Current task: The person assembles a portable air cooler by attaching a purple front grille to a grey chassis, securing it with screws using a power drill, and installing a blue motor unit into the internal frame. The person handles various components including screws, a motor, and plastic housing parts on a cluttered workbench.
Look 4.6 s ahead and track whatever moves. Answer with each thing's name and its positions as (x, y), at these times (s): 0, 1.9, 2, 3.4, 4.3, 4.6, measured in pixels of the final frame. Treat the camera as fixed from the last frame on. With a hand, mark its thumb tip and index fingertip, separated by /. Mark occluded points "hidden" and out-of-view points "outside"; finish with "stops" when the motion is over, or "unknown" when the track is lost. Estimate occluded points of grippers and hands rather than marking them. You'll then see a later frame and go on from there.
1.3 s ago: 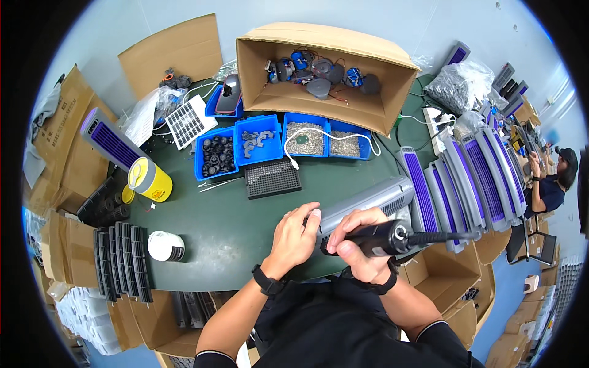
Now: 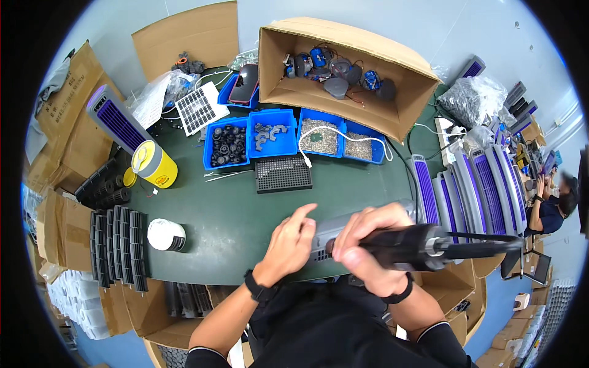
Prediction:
black electric screwdriver: (400, 248) (367, 194) (364, 196) (392, 203) (411, 188) (401, 190)
grey and purple tower fan: (354, 232) (313, 246) (314, 246) (305, 250) (301, 250) (303, 265)
left hand: (309, 221)/(313, 207) (268, 234)/(255, 215) (268, 234)/(255, 216) (234, 239)/(226, 219) (239, 248)/(219, 220) (267, 305)/(217, 245)
right hand: (338, 252)/(359, 230) (324, 203)/(342, 187) (322, 203)/(340, 188) (355, 202)/(373, 192) (421, 157)/(413, 163) (398, 195)/(413, 174)

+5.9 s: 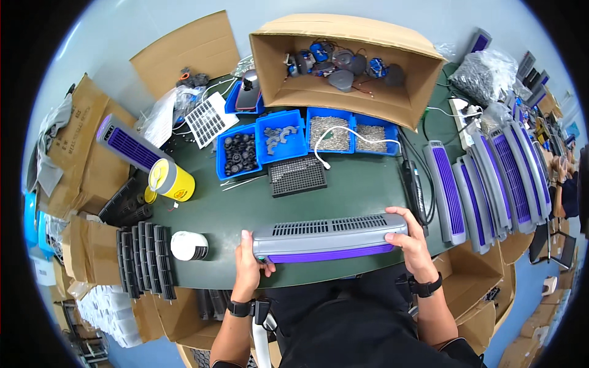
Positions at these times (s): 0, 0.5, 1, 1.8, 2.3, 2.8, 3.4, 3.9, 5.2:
grey and purple tower fan: (329, 237) (327, 239) (444, 265) (434, 278) (416, 280) hidden hidden hidden hidden
left hand: (242, 231)/(269, 242) (242, 233)/(269, 240) (337, 244)/(359, 232) (348, 264)/(349, 252) (341, 271)/(338, 256) (191, 321)/(182, 302) (187, 334)/(184, 335) (222, 311)/(221, 309) (231, 307)/(231, 305)
right hand: (388, 238)/(388, 211) (387, 235)/(386, 210) (496, 288)/(504, 244) (433, 279)/(445, 273) (415, 282)/(423, 280) (452, 281)/(449, 274) (353, 308)/(332, 279) (331, 290)/(308, 255) (335, 286)/(313, 251)

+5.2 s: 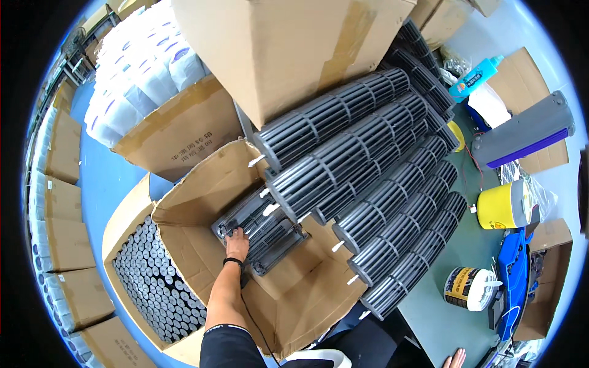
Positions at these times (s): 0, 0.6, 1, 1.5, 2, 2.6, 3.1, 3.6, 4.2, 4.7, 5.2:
grey fan housing shell: (262, 225) (272, 229) (291, 313) hidden (514, 355) (511, 360) (481, 336) (478, 338) (473, 336) (482, 337) (484, 335)
grey fan housing shell: (243, 213) (243, 226) (244, 350) hidden outside hidden outside outside outside (480, 367) (475, 364)
left hand: (245, 241)/(244, 237) (254, 253)/(247, 242) (277, 313)/(259, 316) unknown
right hand: outside/(452, 355) outside/(449, 353) outside/(439, 360) unknown

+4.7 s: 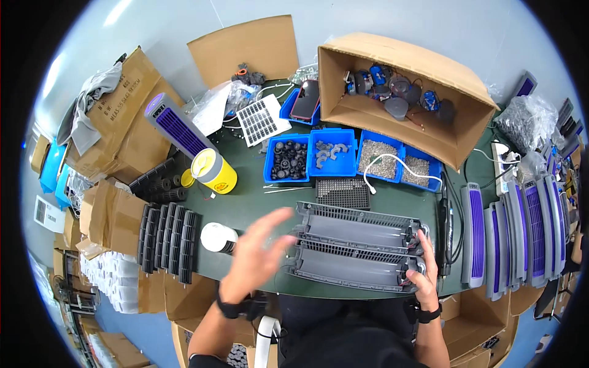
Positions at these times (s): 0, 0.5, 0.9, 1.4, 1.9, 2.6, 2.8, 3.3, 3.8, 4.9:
grey fan housing shell: (354, 266) (353, 264) (354, 262) (349, 268) (352, 271) (379, 271) (383, 269) (386, 269) (385, 266) (374, 273)
black cylindrical fan impeller: (189, 247) (189, 247) (191, 240) (224, 248) (362, 232) (372, 231) (372, 231) (372, 231) (372, 231) (362, 228)
black cylindrical fan impeller: (177, 241) (177, 241) (180, 238) (207, 236) (350, 241) (354, 265) (354, 263) (352, 263) (357, 266) (352, 268)
left hand: (290, 239)/(288, 212) (187, 265)/(164, 252) (203, 265)/(171, 251) (208, 287)/(191, 243) (311, 242)/(330, 211) (334, 276)/(313, 255) (335, 275)/(316, 255) (336, 271)/(321, 255) (342, 272)/(328, 259) (333, 239)/(322, 218)
right hand: (411, 277)/(418, 232) (415, 269)/(421, 223) (416, 268)/(422, 222) (408, 272)/(413, 230) (404, 273)/(409, 229) (408, 259)/(405, 228) (409, 259)/(405, 228) (411, 261)/(407, 228) (413, 260)/(408, 228) (405, 261)/(406, 228)

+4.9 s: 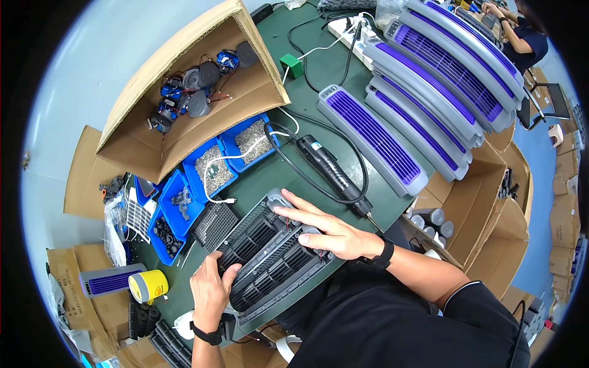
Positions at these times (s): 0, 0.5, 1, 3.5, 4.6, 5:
grey fan housing shell: (250, 232) (251, 231) (251, 232) (249, 244) (259, 239) (260, 238)
grey fan housing shell: (279, 279) (279, 279) (279, 280) (280, 278) (290, 271) (291, 270)
small black round bearing cap: hidden hidden hidden (196, 277) (220, 276) (219, 276)
left hand: (239, 266)/(219, 258) (237, 265)/(218, 255) (241, 257)/(223, 249) (193, 281)/(189, 274) (218, 278)/(217, 276) (216, 280)/(218, 275)
right hand: (303, 242)/(278, 210) (303, 245)/(277, 213) (303, 246)/(279, 213) (319, 234)/(296, 198) (327, 227)/(305, 193) (328, 227)/(307, 191)

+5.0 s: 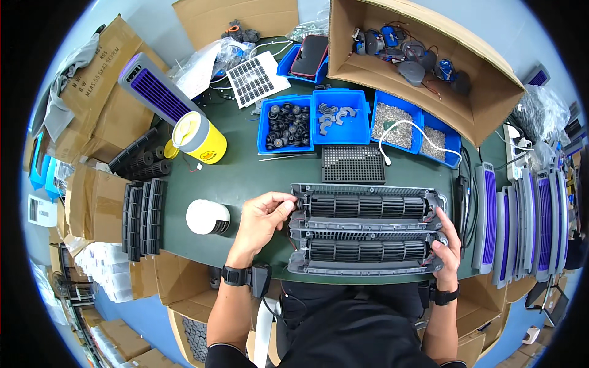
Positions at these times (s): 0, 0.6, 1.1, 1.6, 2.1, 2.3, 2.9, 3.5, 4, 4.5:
grey fan housing shell: (366, 207) (367, 209) (367, 209) (367, 208) (368, 209) (368, 209) (371, 219) (372, 227) (372, 226) (374, 217)
grey fan housing shell: (365, 254) (365, 255) (365, 255) (365, 255) (366, 257) (367, 258) (368, 266) (369, 274) stops
small black round bearing cap: (297, 202) (302, 206) (303, 206) (304, 205) (304, 208) (304, 209) (303, 212) (305, 212) (305, 211) (307, 207)
left hand: (292, 203)/(295, 200) (297, 210)/(298, 205) (300, 208)/(301, 204) (300, 207)/(300, 201) (300, 211)/(299, 204) (300, 212)/(299, 204) (299, 215)/(297, 205) (298, 216)/(299, 206) (300, 216)/(300, 205) (301, 212)/(301, 204)

